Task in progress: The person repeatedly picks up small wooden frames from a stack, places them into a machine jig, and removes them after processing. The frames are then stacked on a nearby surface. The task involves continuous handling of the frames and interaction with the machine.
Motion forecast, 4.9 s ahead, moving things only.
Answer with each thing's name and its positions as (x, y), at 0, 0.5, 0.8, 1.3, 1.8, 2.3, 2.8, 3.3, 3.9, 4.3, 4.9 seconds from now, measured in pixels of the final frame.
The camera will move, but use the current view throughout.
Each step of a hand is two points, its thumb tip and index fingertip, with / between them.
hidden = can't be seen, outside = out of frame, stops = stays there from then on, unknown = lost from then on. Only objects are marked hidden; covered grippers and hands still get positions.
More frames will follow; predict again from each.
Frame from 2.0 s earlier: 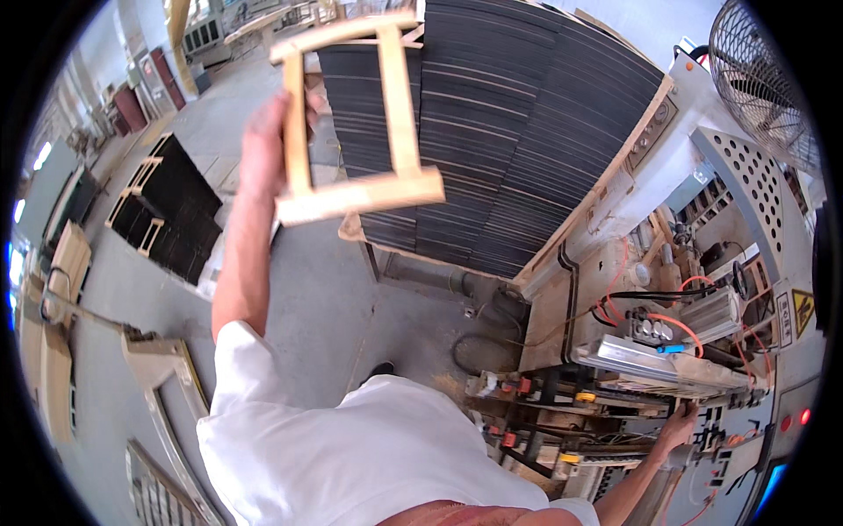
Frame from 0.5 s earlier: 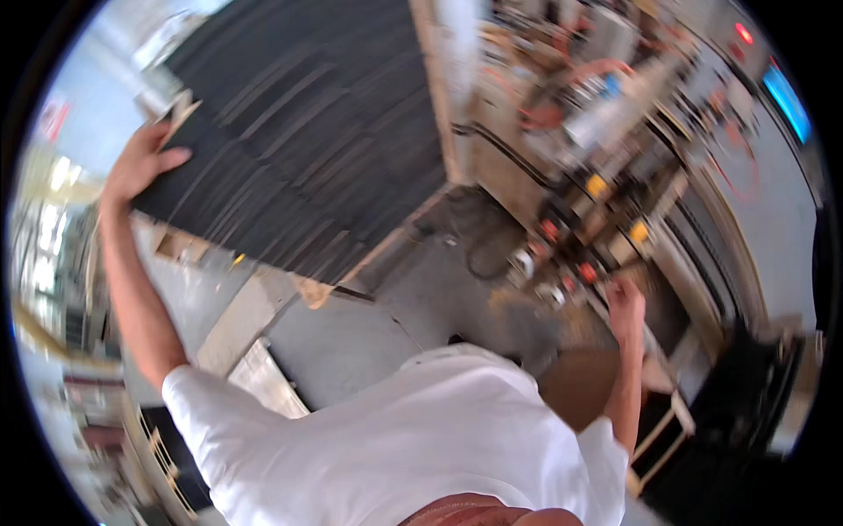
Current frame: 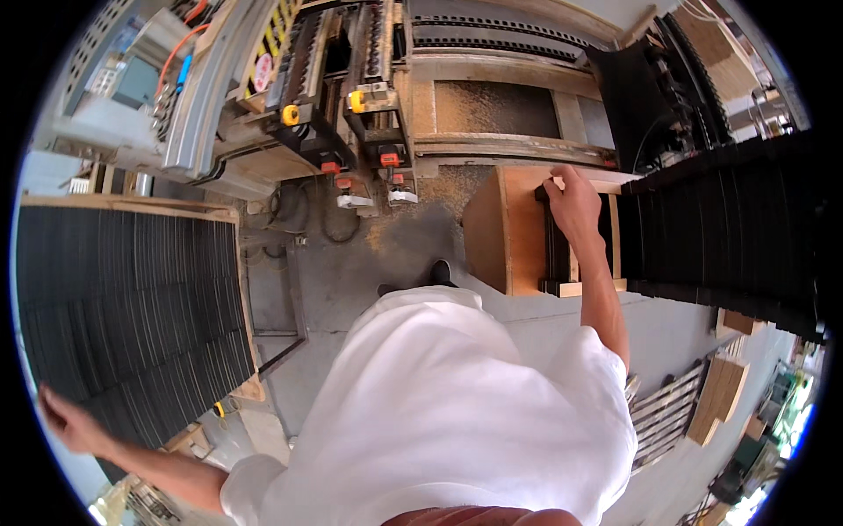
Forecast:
small wooden frame: hidden outside outside (330, 6) (329, 32) (322, 64) (291, 151) (280, 197) (307, 178) (305, 190) (231, 238)
small wooden frame: (593, 237) (593, 225) (590, 185) (444, 25) (338, 15) (327, 22) (316, 12) outside outside outside outside
right hand: (550, 183)/(557, 176) (572, 253)/(582, 246) (576, 222)/(588, 212) (477, 86)/(476, 70) (345, 55)/(342, 46) (333, 52)/(327, 45) (337, 21)/(330, 18) (343, 2)/(338, 2) (335, 5)/(328, 3) stops

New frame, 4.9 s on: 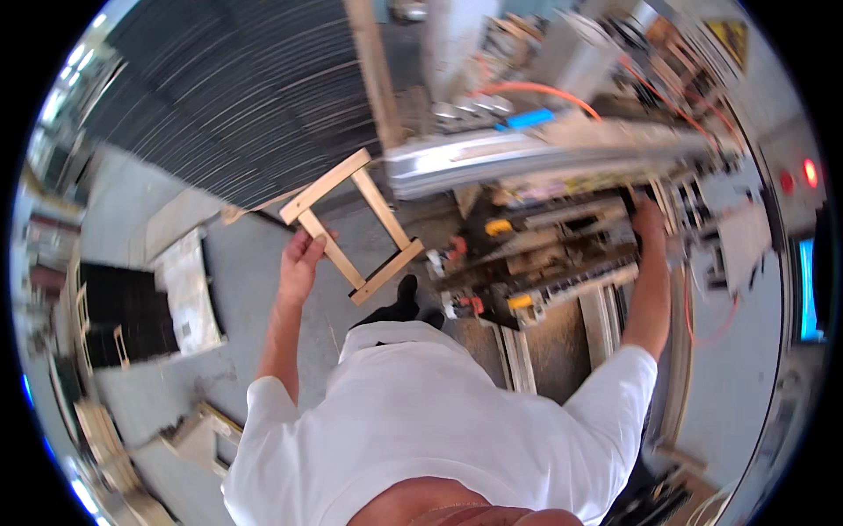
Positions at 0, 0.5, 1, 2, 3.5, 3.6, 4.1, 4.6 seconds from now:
small wooden frame: (352, 226) (85, 141) (141, 45) hidden hidden hidden hidden hidden
small wooden frame: hidden hidden hidden (439, 500) (437, 503) (438, 503) (436, 510) (447, 518)
left hand: (320, 237)/(326, 226) (53, 165)/(65, 144) (121, 52)/(132, 59) (359, 257)/(360, 261) (446, 490)/(445, 480) (450, 488)/(451, 479) (439, 501)/(449, 500) (446, 489)/(451, 486)
right hand: (637, 214)/(641, 208) (639, 183)/(644, 182) (456, 259)/(461, 254) (424, 481)/(434, 492) (419, 494)/(437, 498) (421, 494)/(438, 497) (417, 505)/(434, 504) (426, 522)/outside

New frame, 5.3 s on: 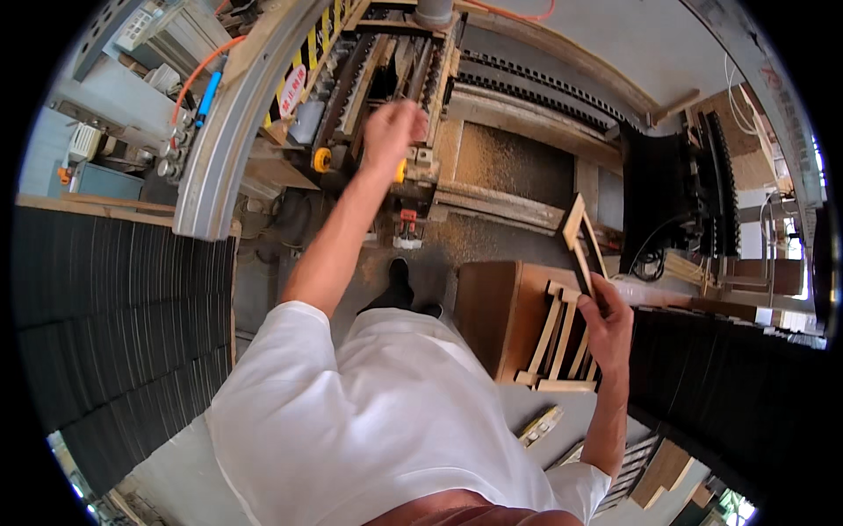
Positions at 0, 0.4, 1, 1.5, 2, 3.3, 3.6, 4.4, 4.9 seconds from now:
small wooden frame: (398, 20) (399, 22) (368, 73) (368, 102) (321, 224) (315, 243) (323, 234) (317, 267) (280, 295)
small wooden frame: (587, 256) (532, 219) (435, 79) (387, 72) (379, 58) (393, 16) stops
left hand: (411, 106)/(420, 111) (388, 26)/(391, 39) (377, 100)/(381, 97) (368, 117)/(373, 115) (316, 262)/(321, 247) (306, 276)/(313, 269) (314, 259)/(320, 254) (320, 281)/(325, 278) (295, 307)/(292, 303)
right hand: (584, 298)/(591, 280) (537, 253)/(541, 231) (442, 106)/(431, 88) (392, 100)/(377, 86) (382, 86)/(369, 71) (384, 30)/(374, 20) (382, 28)/(374, 22) (389, 27)/(372, 14) (393, 23)/(368, 6)

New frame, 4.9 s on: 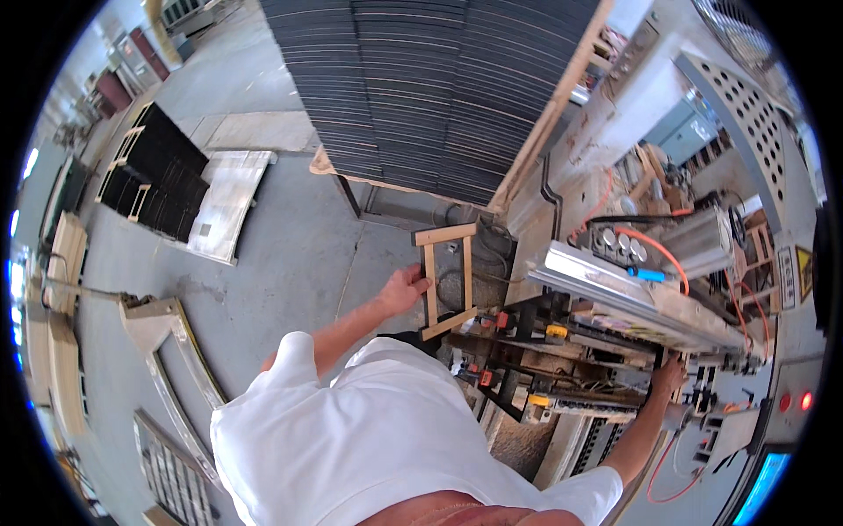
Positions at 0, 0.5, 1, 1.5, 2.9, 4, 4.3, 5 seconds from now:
small wooden frame: (448, 280) (272, 26) outside hidden hidden hidden hidden hidden
small wooden frame: (669, 371) (675, 376) (668, 376) (668, 376) (668, 376) (618, 382) (612, 379) (503, 326)
small wooden frame: (379, 518) (379, 518) (379, 518) (379, 518) outside (619, 394) (616, 384) (655, 375)
left hand: (429, 282)/(430, 276) (206, 34)/(231, 22) outside (314, 63)/(318, 65) (627, 369)/(621, 370) (589, 372)/(594, 374) (589, 368)/(593, 371) (462, 304)/(471, 308)
right hand: (662, 372)/(680, 350) (677, 360)/(695, 356) (599, 371)/(616, 369) (479, 447)/(497, 450) (400, 520)/outside (590, 411)/(603, 405) (589, 399)/(602, 396) (639, 381)/(645, 374)

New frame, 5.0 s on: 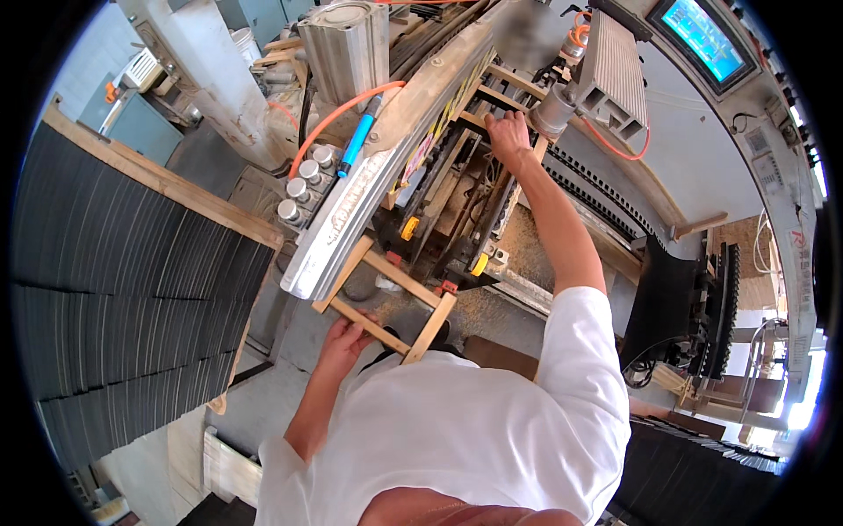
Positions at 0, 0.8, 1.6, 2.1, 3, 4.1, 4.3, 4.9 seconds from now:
small wooden frame: (385, 301) (377, 295) (309, 322) (77, 463) hidden hidden hidden hidden
small wooden frame: (501, 113) (504, 96) (514, 96) (505, 97) (515, 104) stops
small wooden frame: (566, 439) (566, 439) (566, 439) (566, 439) (566, 439) (580, 439) (602, 429) (594, 379)
left hand: (358, 323)/(365, 312) (359, 315)/(363, 311) (301, 345)/(295, 334) unknown
right hand: (500, 135)/(495, 126) (502, 108)/(496, 104) (508, 106)/(504, 99) (492, 96)/(496, 87) (501, 330)/(506, 323) (555, 441)/(570, 432) (577, 438)/(591, 428) (569, 405)/(582, 395)

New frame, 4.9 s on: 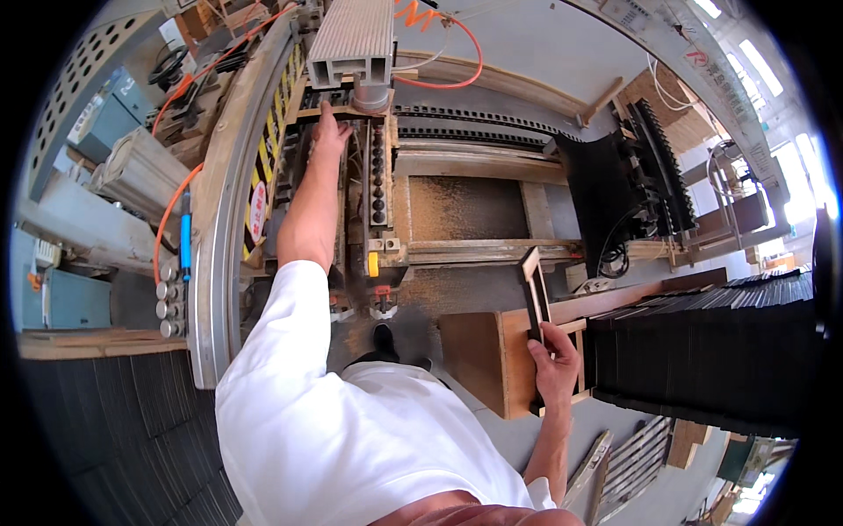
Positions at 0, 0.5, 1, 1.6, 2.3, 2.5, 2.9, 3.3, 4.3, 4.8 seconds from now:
small wooden frame: (340, 100) (333, 152) (326, 179) (316, 331) (289, 371) (297, 362) (302, 367) (240, 434) hidden hidden
small wooden frame: (537, 309) (403, 172) (339, 151) (319, 115) (326, 96) (325, 96) (332, 95) stops
left hand: (325, 104)/(332, 119) (343, 177)/(347, 176) (336, 204)/(338, 196) (325, 365)/(321, 352) (296, 390)/(294, 382) (303, 380)/(301, 373) (311, 373)/(308, 366) (263, 440)/(250, 431) unknown
right hand: (534, 342)/(542, 325) (427, 211)/(421, 195) (359, 181)/(350, 170) (332, 134)/(324, 127) (335, 108)/(329, 104) (332, 109)/(326, 105) (334, 104)/(329, 99) (339, 109)/(330, 95) (322, 356)/(316, 350) (515, 341)/(525, 329)

